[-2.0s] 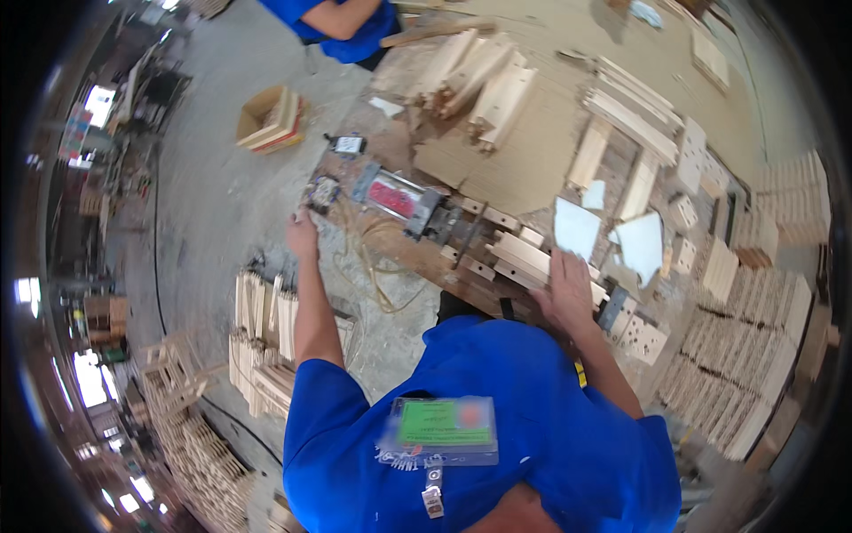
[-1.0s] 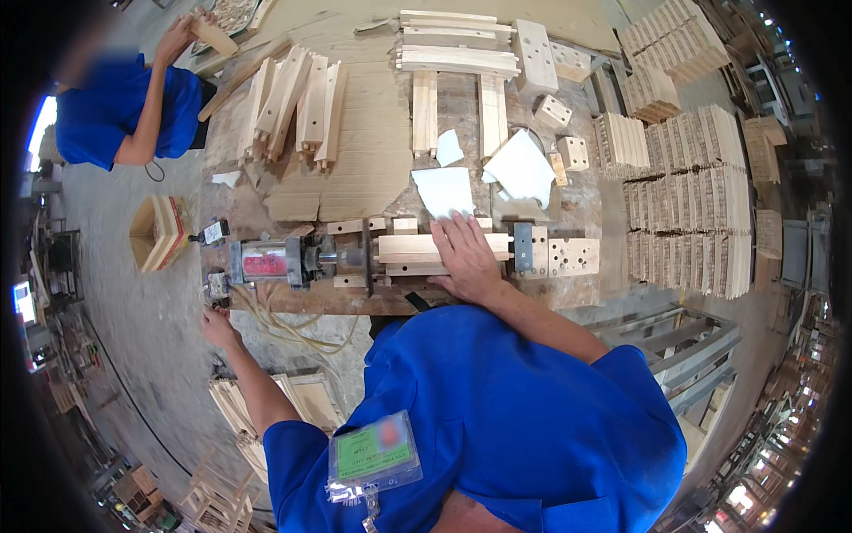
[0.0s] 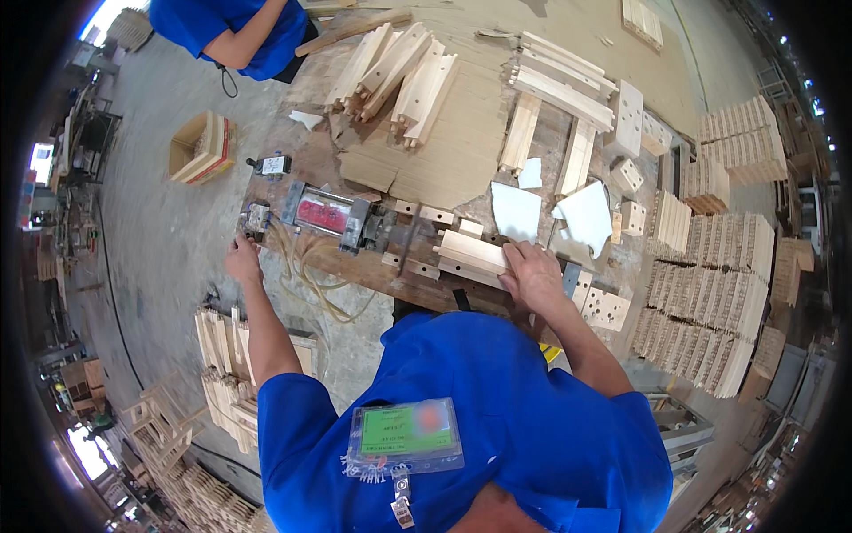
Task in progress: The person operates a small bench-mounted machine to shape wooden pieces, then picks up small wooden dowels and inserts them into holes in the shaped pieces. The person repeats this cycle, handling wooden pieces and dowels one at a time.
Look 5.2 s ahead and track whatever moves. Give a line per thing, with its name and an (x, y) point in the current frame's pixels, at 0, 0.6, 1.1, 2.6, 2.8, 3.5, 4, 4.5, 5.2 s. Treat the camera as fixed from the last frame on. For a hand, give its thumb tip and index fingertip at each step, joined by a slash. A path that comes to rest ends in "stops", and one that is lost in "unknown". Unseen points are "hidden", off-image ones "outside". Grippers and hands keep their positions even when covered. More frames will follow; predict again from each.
bundle of doweled wooden rails: (490, 263) (497, 251) (512, 205) (558, 124) (555, 112) stops
left hand: (238, 227)/(247, 231) (238, 221)/(245, 231) (234, 220)/(241, 230) (236, 210)/(246, 223) (234, 212)/(242, 227) (240, 211)/(240, 227) (408, 115)/(385, 102) (440, 125)/(426, 138) (429, 136)/(401, 127)
right hand: (504, 279)/(508, 249) (507, 267)/(509, 247) (514, 248)/(529, 203) (568, 144)/(577, 128) (557, 125)/(563, 109) (566, 124)/(563, 102) (519, 204)/(524, 182) (535, 242)/(537, 228) (521, 251)/(520, 237)

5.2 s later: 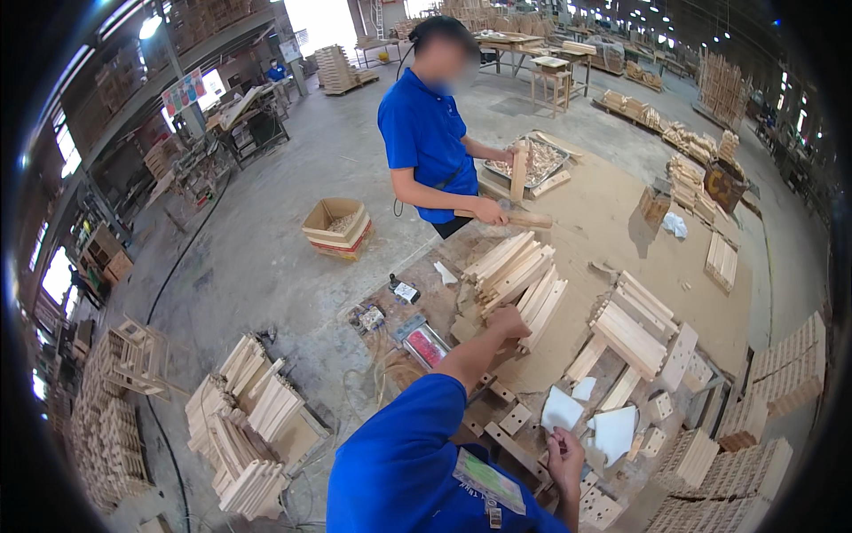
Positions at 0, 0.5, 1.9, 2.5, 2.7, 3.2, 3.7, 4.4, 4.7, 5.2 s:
bundle of doweled wooden rails: (539, 304) (542, 315) (569, 394) (556, 402) (551, 404) (553, 384) (554, 385) (569, 392) stops
left hand: (525, 332)/(508, 317) (523, 347)/(517, 352) (541, 415)/(550, 396) (540, 407)/(549, 389) (536, 408)/(546, 390) (537, 386)/(547, 381) (547, 392)/(559, 384) (554, 404)/(563, 395) (558, 408)/(566, 395) (552, 420)/(562, 394)
right hand: (551, 440)/(555, 430) (554, 426)/(555, 418) (550, 407)/(562, 402) (560, 404)/(570, 394) (549, 413)/(563, 394) (533, 426)/(559, 413) (545, 437)/(543, 415) (572, 401)/(560, 397) (562, 408)/(560, 401) (558, 413)/(559, 409)

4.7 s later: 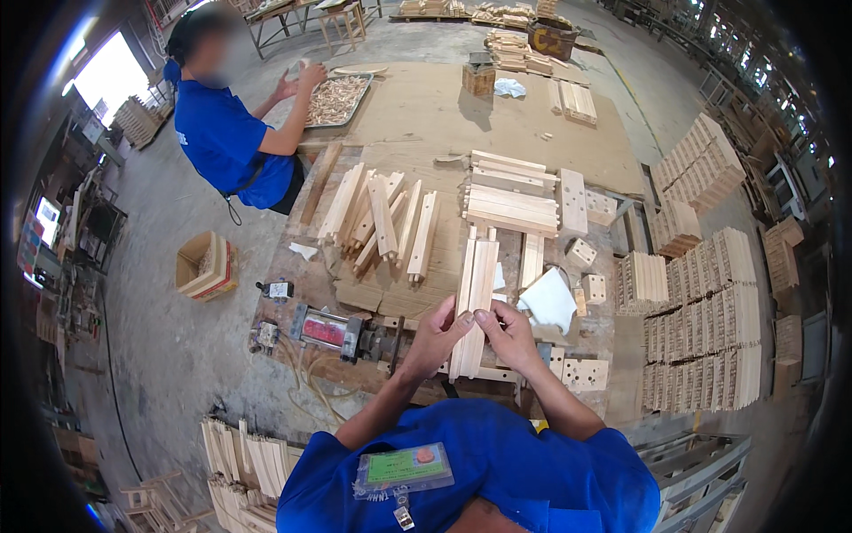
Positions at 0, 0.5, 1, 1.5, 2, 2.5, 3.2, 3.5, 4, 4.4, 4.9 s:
bundle of doweled wooden rails: (474, 298) (474, 300) (479, 296) (461, 346) (470, 354) (472, 356) (470, 359) (472, 357) (471, 354) (474, 348) (468, 308)
left hand: (473, 317)/(475, 298) (476, 330)/(471, 300) (489, 349)/(472, 311) (309, 339)/(301, 334) (250, 342)/(242, 346) (258, 336)/(254, 344) (250, 337)/(253, 346) (258, 336)/(253, 348) (250, 337)/(260, 347) stops
right hand: (479, 314)/(474, 306) (478, 321)/(477, 315) (479, 330)/(491, 298) (475, 360)/(474, 339) (484, 371)/(484, 345) (485, 372)/(487, 349) (484, 371)/(485, 349) (486, 370)/(487, 349) (490, 362)/(489, 346) (490, 359)/(487, 341) (480, 342)/(481, 305)

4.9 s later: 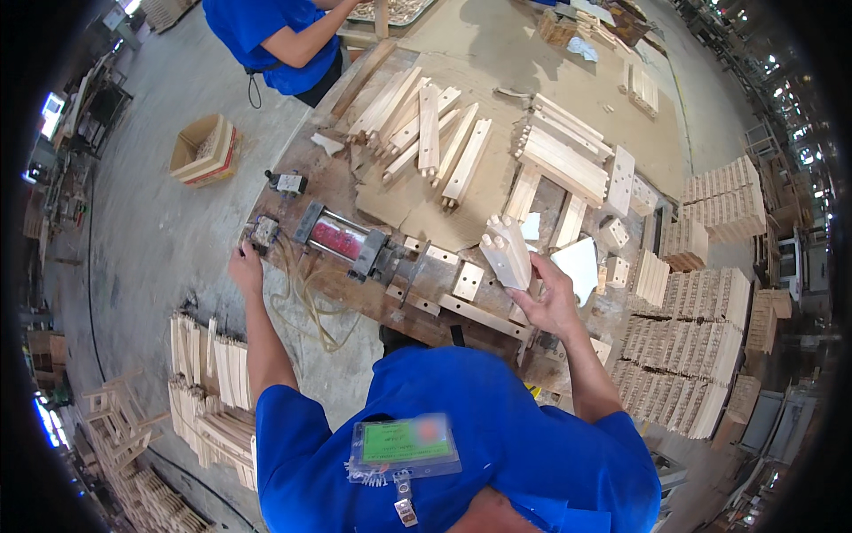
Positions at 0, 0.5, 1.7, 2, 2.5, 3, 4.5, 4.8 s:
bundle of doweled wooden rails: (509, 253) (566, 234) (553, 204) (553, 188) stops
bundle of doweled wooden rails: (462, 160) (462, 160) (462, 160) (462, 160) (462, 160) (462, 160) (488, 216) (497, 216)
left hand: (245, 233)/(248, 246) (245, 229)/(250, 244) (248, 223)/(254, 242) (248, 219)/(254, 238) (249, 222)/(256, 241) (250, 232)/(235, 233) (503, 211)/(496, 203) (490, 212)/(514, 217)
right hand: (512, 293)/(524, 254) (592, 228)/(574, 218) (571, 228)/(572, 206) (567, 208)/(565, 188) (564, 207)/(563, 185) (562, 205)/(563, 186) (493, 262)/(509, 227) (525, 257)/(526, 231)

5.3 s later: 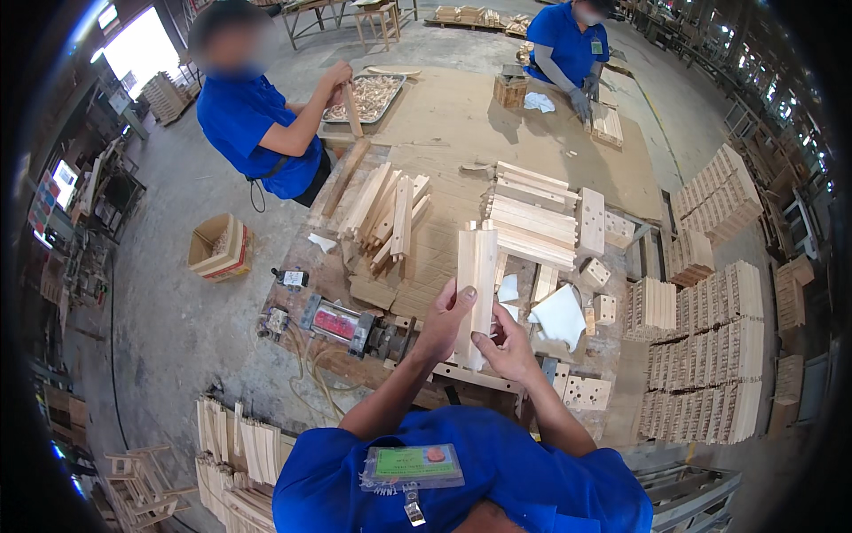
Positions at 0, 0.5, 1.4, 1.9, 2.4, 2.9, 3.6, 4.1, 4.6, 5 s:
bundle of doweled wooden rails: (475, 290) (479, 300) (470, 313) (466, 356) (475, 360) (470, 363) (475, 364) (475, 365) (476, 363) (471, 338)
left hand: (470, 289)/(480, 279) (482, 302)/(476, 277) (483, 327)/(475, 318) (366, 340)/(362, 331) (259, 336)/(254, 341) (264, 315)/(260, 328) (258, 317)/(267, 324) (267, 319)/(260, 332) (256, 319)/(268, 330) (258, 316)/(264, 327)
right hand: (475, 337)/(483, 301) (482, 345)/(484, 305) (487, 358)/(496, 323) (484, 372)/(482, 350) (486, 378)/(488, 356) (482, 378)/(488, 358) (485, 380)/(491, 358) (488, 382)/(489, 357) (488, 374)/(493, 358) (490, 365)/(489, 332)

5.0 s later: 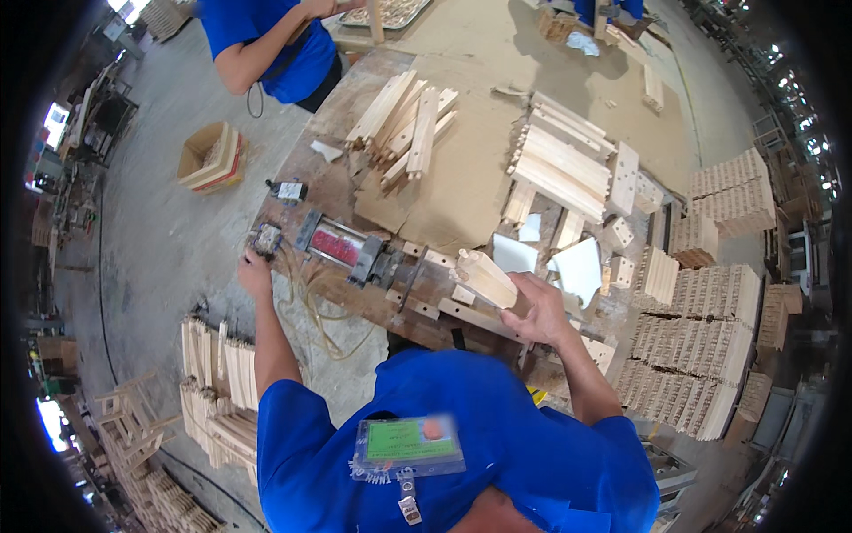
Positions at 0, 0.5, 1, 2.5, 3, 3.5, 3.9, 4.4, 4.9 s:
bundle of doweled wooden rails: (487, 278) (510, 250) (540, 244) (545, 206) stops
large white cloth scrap: (576, 269) (576, 269) (576, 269) (576, 269) (576, 269) (588, 278) (588, 293) (577, 295) (589, 293)
left hand: (246, 235)/(252, 247) (243, 235)/(244, 248) (248, 232)/(246, 248) (246, 228)/(251, 245) (253, 229)/(250, 243) (257, 234)/(243, 245) (258, 231)/(242, 243) (379, 161)/(363, 149) (429, 171)/(409, 154)
right hand: (506, 313)/(510, 276) (511, 293)/(523, 253) (541, 257)/(536, 242) (551, 223)/(554, 207) (554, 249)/(558, 238) (578, 292)/(579, 284) (577, 310)/(578, 304) (586, 292)/(584, 288) (565, 310)/(564, 306)

